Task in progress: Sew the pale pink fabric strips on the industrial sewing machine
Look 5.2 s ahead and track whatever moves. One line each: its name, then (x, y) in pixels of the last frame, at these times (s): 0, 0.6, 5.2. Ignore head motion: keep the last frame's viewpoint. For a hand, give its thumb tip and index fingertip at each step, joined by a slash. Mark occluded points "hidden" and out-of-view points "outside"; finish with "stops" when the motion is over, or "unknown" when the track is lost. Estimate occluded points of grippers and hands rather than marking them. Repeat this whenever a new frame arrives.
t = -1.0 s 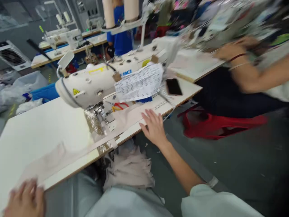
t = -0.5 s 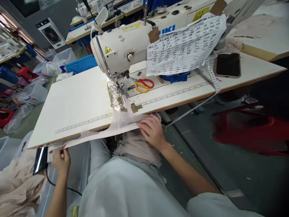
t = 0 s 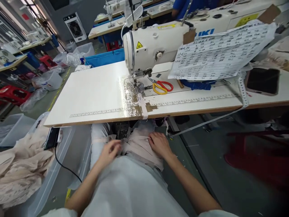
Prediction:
left hand: (119, 145)/(120, 143) (137, 163)/(133, 168) unknown
right hand: (150, 139)/(150, 140) (135, 150)/(135, 153) (191, 103)/(192, 96)

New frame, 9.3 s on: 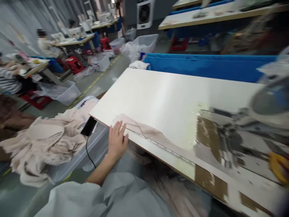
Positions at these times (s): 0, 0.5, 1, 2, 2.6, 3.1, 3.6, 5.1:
pale pink fabric strip: (208, 166) (194, 159) (206, 164) (223, 177) (236, 187) (233, 182) (215, 172) (175, 148)

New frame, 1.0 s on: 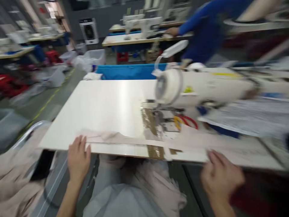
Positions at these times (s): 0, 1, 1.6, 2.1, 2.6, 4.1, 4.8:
pale pink fabric strip: (156, 143) (165, 147) (170, 150) (168, 148) (161, 146) (128, 142) (89, 149)

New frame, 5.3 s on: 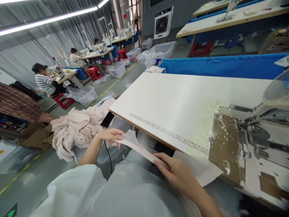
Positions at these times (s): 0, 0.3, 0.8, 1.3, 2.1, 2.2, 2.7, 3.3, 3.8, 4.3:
pale pink fabric strip: (141, 150) (148, 157) (150, 151) (153, 151) hidden hidden hidden hidden hidden hidden
pale pink fabric strip: hidden hidden hidden hidden hidden hidden (213, 206) (216, 212) outside (214, 162)
left hand: (124, 139)/(126, 141) (135, 145)/(136, 146) (135, 140)/(136, 140) (142, 146)/(144, 146) (173, 194)/(170, 198) (173, 193)/(172, 197) (193, 201)/(192, 207) (181, 195)/(180, 198) outside (150, 122)/(143, 121)
right hand: (157, 159)/(153, 158) (164, 167)/(161, 168) (164, 160)/(163, 157) outside/(222, 215) (194, 209)/(192, 212) (194, 207)/(191, 211) outside outside (268, 216)/(242, 196) outside

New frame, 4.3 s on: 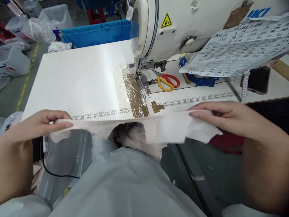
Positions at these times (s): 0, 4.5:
pale pink fabric strip: (129, 121) (141, 107)
left hand: (71, 123)/(68, 124) (92, 124)/(85, 108)
right hand: (195, 114)/(190, 114) (182, 107)/(185, 96)

